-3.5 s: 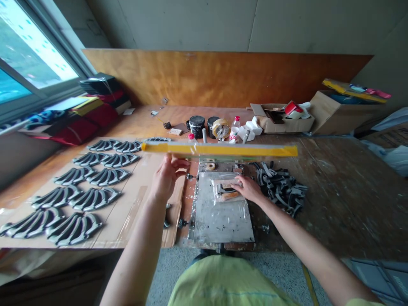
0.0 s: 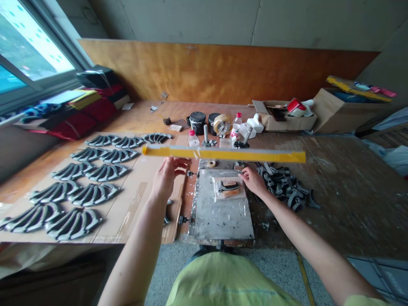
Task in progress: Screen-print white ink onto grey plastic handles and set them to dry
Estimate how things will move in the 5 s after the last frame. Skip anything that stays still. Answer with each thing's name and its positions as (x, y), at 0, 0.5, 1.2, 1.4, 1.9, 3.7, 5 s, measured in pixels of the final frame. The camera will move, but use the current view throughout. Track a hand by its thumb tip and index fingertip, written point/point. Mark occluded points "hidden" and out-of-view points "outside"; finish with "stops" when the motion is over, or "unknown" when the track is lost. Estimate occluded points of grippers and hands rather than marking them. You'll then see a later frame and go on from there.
screen-printing frame with yellow taped edge: (223, 156) (223, 148) (223, 148) (223, 148) (220, 188) (223, 159) (232, 153)
curved grey plastic handle: (229, 185) (196, 209) hidden hidden hidden hidden (136, 235)
curved grey plastic handle: hidden hidden (252, 186) (227, 186) hidden (230, 186) (130, 242)
left hand: (172, 152)/(184, 156) (203, 208)/(207, 215) unknown
right hand: (240, 175)/(241, 171) (216, 213)/(211, 210) (251, 190)/(250, 186) (228, 188)/(225, 187) unknown

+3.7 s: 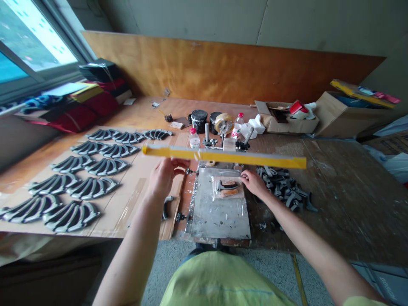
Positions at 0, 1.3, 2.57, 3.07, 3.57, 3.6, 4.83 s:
screen-printing frame with yellow taped edge: (223, 158) (232, 152) (232, 152) (232, 152) (232, 152) (232, 152) (219, 186)
curved grey plastic handle: (229, 185) (127, 237) hidden hidden hidden hidden hidden
bunch of nested grey handles: hidden (148, 216) (151, 170) (147, 142) stops
left hand: (167, 153)/(181, 157) (135, 230)/(143, 235) (161, 178)/(155, 176) (160, 147)/(154, 146) (169, 170)/(164, 166) (169, 172)/(165, 168) (172, 170)/(181, 175)
right hand: (243, 173)/(242, 172) (256, 197)/(254, 195) unknown

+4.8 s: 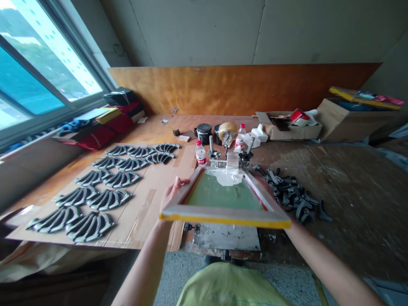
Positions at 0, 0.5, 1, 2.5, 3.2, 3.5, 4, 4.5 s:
screen-printing frame with yellow taped edge: (224, 194) (222, 211) (223, 211) (219, 156) (219, 156) (223, 156) (221, 211) (221, 211)
small ink-covered squeegee: (233, 160) (231, 174) (233, 190) hidden hidden hidden (228, 170) (233, 188)
curved grey plastic handle: hidden hidden hidden (194, 207) (175, 215) stops
left hand: (181, 179)/(188, 184) (196, 207)/(194, 200) (195, 207)/(195, 201) (193, 207)/(196, 216) (180, 171)/(183, 173) (177, 155)/(187, 164) (195, 208)/(191, 200) (195, 209)/(194, 202)

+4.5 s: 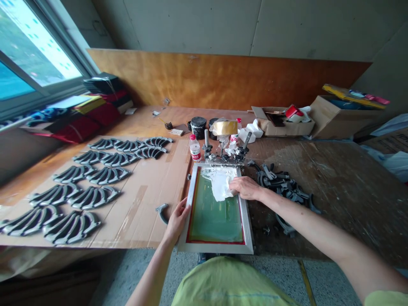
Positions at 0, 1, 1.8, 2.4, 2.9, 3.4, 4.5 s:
screen-printing frame with yellow taped edge: (216, 207) (221, 168) (217, 151) (217, 151) (216, 208) (217, 207) (220, 175)
small ink-covered squeegee: (231, 186) (231, 158) (231, 158) (231, 158) (231, 158) (225, 190) (228, 157)
curved grey plastic handle: hidden (229, 190) (152, 222) (154, 220) stops
curved grey plastic handle: hidden hidden (266, 202) (226, 192) hidden hidden (146, 224)
left hand: (190, 206)/(188, 199) (170, 158)/(183, 162) (156, 216)/(156, 232) (165, 154)/(175, 159) (186, 206)/(185, 199) (189, 210)/(188, 204) (168, 165)/(181, 167)
right hand: (236, 189)/(232, 193) (244, 173)/(244, 172) (270, 201)/(261, 200) (224, 196)/(224, 195) (240, 170)/(238, 161) (233, 190)/(228, 193) (243, 172)/(243, 171)

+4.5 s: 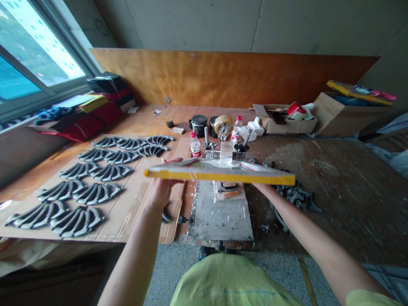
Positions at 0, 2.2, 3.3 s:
screen-printing frame with yellow taped edge: (220, 172) (216, 199) (216, 206)
small ink-covered squeegee: (226, 150) (226, 150) (225, 190)
left hand: (168, 161)/(181, 163) (175, 185)/(184, 187) (189, 204)/(188, 199)
right hand: (243, 170)/(244, 168) (249, 175)/(243, 173) (232, 189)/(225, 191)

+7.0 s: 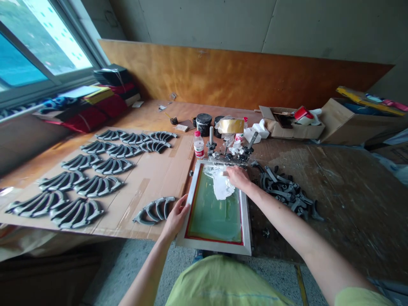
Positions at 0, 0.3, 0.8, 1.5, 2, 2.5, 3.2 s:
screen-printing frame with yellow taped edge: (216, 207) (216, 206) (216, 207) (228, 152) (236, 153) stops
small ink-covered squeegee: (226, 173) (228, 192) (228, 191) hidden hidden hidden hidden
curved grey plastic handle: hidden hidden hidden (230, 190) (199, 207) hidden hidden
left hand: (189, 204)/(187, 196) (189, 204)/(188, 198) (189, 204)/(187, 199) (170, 146)/(184, 153) (197, 205)/(200, 212) unknown
right hand: (228, 177)/(227, 176) (236, 192)/(230, 195) (231, 191)/(226, 191) (238, 191)/(237, 188) (229, 209)/(225, 205) (262, 199)/(264, 198) (237, 194)/(231, 190)

